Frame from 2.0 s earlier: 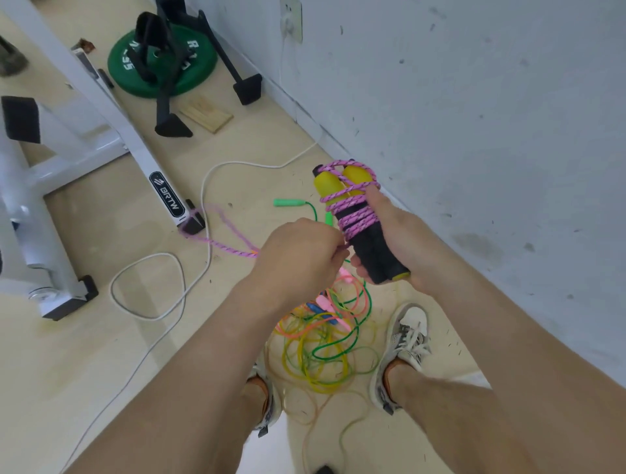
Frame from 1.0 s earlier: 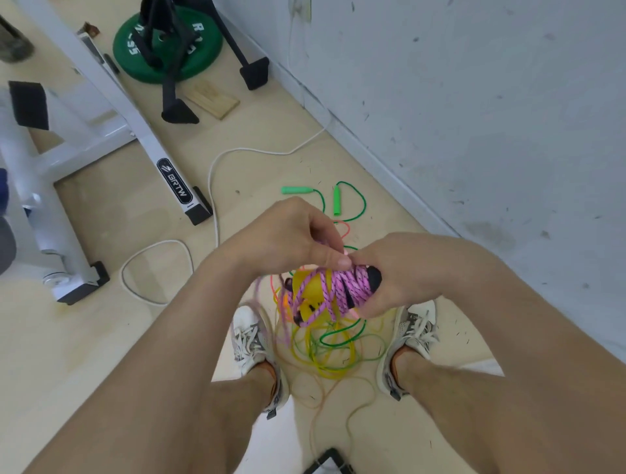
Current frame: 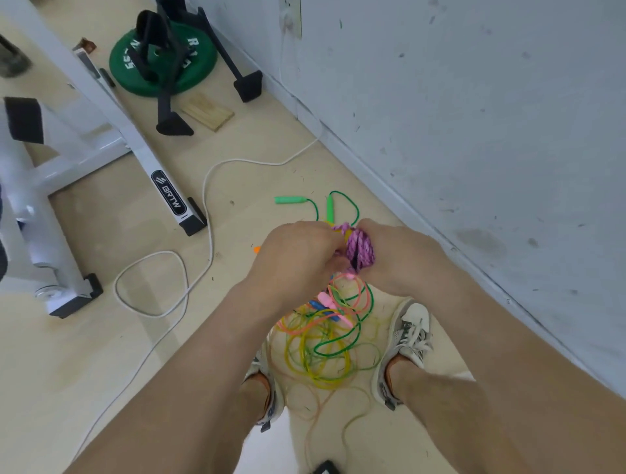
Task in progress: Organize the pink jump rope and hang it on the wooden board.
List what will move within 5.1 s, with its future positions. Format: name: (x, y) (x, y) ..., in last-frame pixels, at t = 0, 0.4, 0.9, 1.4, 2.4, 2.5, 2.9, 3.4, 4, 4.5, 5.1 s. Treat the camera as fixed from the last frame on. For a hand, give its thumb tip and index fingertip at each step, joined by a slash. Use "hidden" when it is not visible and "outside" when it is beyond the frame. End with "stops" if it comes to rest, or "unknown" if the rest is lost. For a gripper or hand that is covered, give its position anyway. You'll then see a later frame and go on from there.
pink braided jump rope with yellow and black handles: (358, 249) (339, 257) (357, 254) (351, 258) (360, 252) (362, 250) (369, 244) (355, 253) (358, 251) (358, 255) (358, 257)
left hand: (350, 249)/(344, 249) (338, 233)/(339, 237) (306, 232)/(311, 226) (326, 216)/(326, 227) (337, 223)/(326, 224) (333, 209)/(324, 208) (323, 201)/(332, 194) (341, 233)/(321, 234) (336, 237)/(326, 239) (337, 249)/(335, 220) (333, 237)/(325, 230)
right hand: (354, 264)/(358, 238) (311, 258)/(328, 253) (341, 251)/(363, 257) (335, 255)/(359, 262) (340, 245)/(362, 256) (342, 238)/(349, 250) (347, 235)/(348, 248) (337, 253)/(369, 259) (340, 247)/(370, 257) (338, 255)/(370, 259) (344, 244)/(323, 204)

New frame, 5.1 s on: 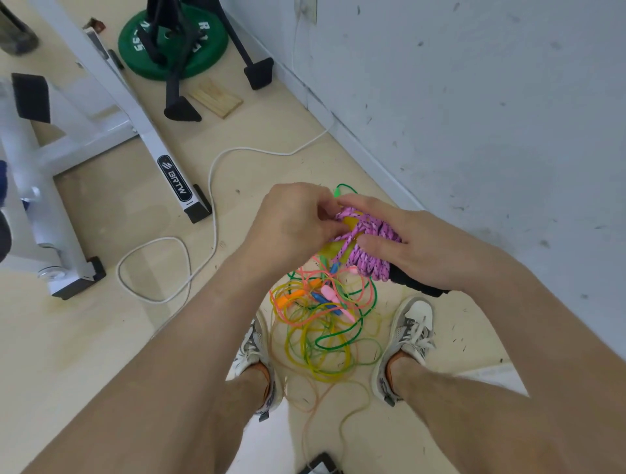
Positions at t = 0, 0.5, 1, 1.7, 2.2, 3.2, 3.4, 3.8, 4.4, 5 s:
pink braided jump rope with yellow and black handles: (370, 248) (373, 231) (360, 239) (365, 262) (364, 254) (402, 260) (408, 263) (401, 269) (317, 278) (402, 344)
left hand: (345, 227)/(336, 219) (333, 211)/(336, 194) (335, 208)/(346, 178) (344, 219)/(352, 206) (337, 226)/(325, 194) (327, 198)/(333, 186) (332, 224)/(345, 212) (326, 246)/(337, 229) (308, 201)/(321, 204) unknown
right hand: (356, 234)/(336, 192) (378, 200)/(361, 179) (370, 190)/(333, 200) (360, 215)/(350, 227) (363, 187)/(355, 204) (394, 166)/(362, 212) (391, 166)/(366, 222) (366, 185)/(372, 229) (282, 288)/(327, 265) (307, 409)/(356, 263)

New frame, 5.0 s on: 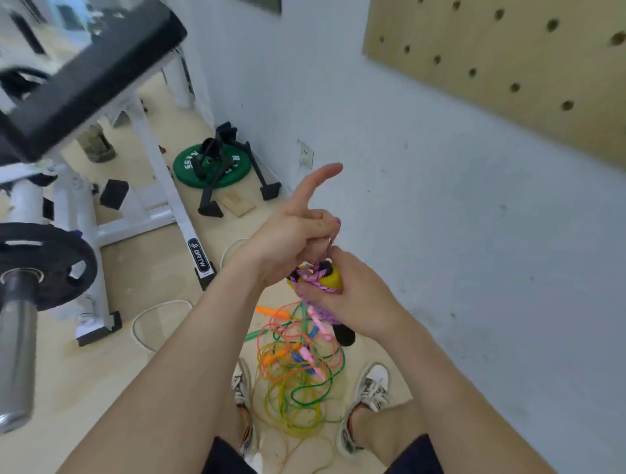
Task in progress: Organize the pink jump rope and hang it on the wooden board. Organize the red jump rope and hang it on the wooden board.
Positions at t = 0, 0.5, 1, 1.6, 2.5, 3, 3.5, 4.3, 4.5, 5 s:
pink braided jump rope with yellow and black handles: (323, 295) (438, 270) (569, 37) outside outside outside outside hidden hidden hidden
green jump rope with green handles: (318, 371) (318, 371) (318, 371) (318, 371) (318, 371) (318, 371) (318, 371) (318, 371) (318, 371) (295, 292)
yellow jump rope with orange handles: (291, 393) (291, 393) (291, 393) (291, 393) (291, 393) (291, 393) (291, 393) (291, 393) (291, 393) (288, 354)
left hand: (330, 231)/(347, 173) (534, 45)/outside outside unknown
right hand: (293, 286)/(309, 264) (531, 102)/(560, 193) outside outside outside outside outside (326, 315)/(321, 307) (315, 360)/(315, 350) (307, 350)/(306, 346)

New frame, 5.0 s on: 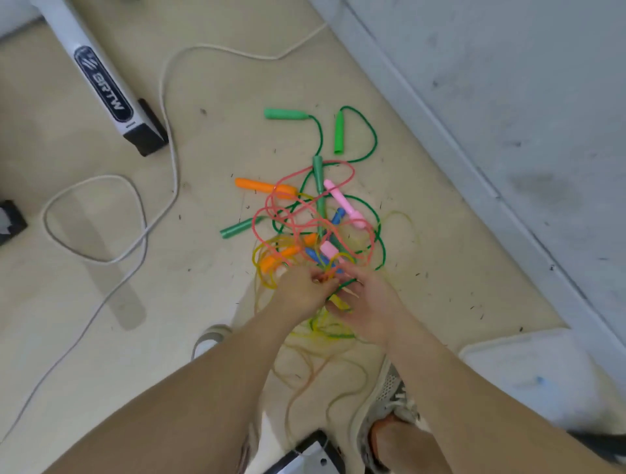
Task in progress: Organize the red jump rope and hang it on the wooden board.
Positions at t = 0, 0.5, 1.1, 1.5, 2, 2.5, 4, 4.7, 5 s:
red jump rope with pink handles: (318, 220) outside outside (476, 105) (544, 88) (463, 116) (462, 69) (462, 85) (323, 149)
green jump rope with green handles: (331, 205) (395, 161) (375, 189) stops
yellow jump rope with orange handles: (303, 279) (288, 154) (286, 260) stops

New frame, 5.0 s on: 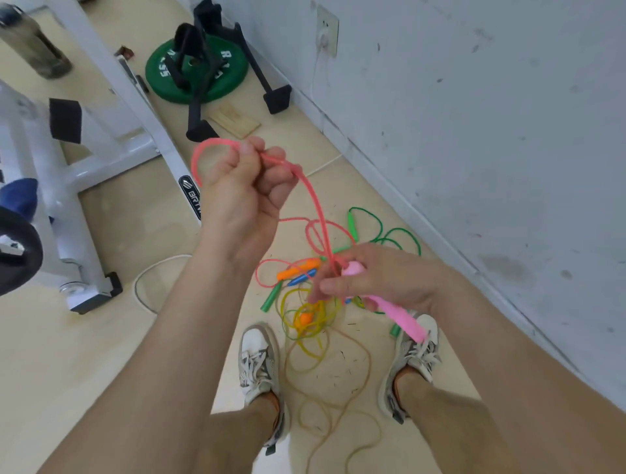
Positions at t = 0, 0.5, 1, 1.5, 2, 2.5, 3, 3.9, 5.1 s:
red jump rope with pink handles: (333, 256) (384, 243) (432, 316) outside (397, 296) (363, 259) (348, 238) (385, 224) (374, 301)
left hand: (253, 142)/(267, 142) (345, 332)/(382, 325) (300, 340)/(302, 407) outside (397, 212)/(407, 214) (375, 200)/(382, 194) (357, 187)/(358, 191) (360, 209)/(355, 228) (387, 271)/(392, 280)
right hand: (314, 285)/(316, 289) (410, 141)/(412, 164) (486, 175)/(476, 191) outside/(442, 421) (354, 318)/(371, 341) (325, 270)/(348, 297) (321, 266)/(351, 280) (362, 255)/(389, 258) (379, 344)/(393, 352)

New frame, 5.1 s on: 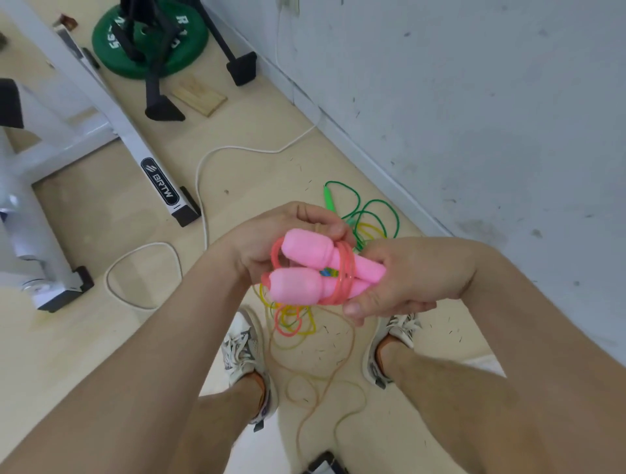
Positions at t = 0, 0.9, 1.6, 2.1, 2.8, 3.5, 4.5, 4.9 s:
red jump rope with pink handles: (333, 272) (347, 212) (354, 208) (331, 276) (325, 296) (393, 180) (327, 265) (325, 283)
left hand: (346, 240)/(349, 248) (341, 214)/(336, 231) (349, 234)/(353, 238) (344, 251)/(341, 233) (360, 267)/(347, 274) (365, 217)/(353, 220) (359, 248)/(354, 239) (349, 253)/(340, 264)
right hand: (339, 316)/(355, 322) (352, 200)/(341, 240) (346, 213)/(369, 247) (329, 222)/(352, 305) (319, 332)/(356, 326) (376, 224)/(398, 216) (326, 273)/(355, 272) (324, 255)/(353, 280)

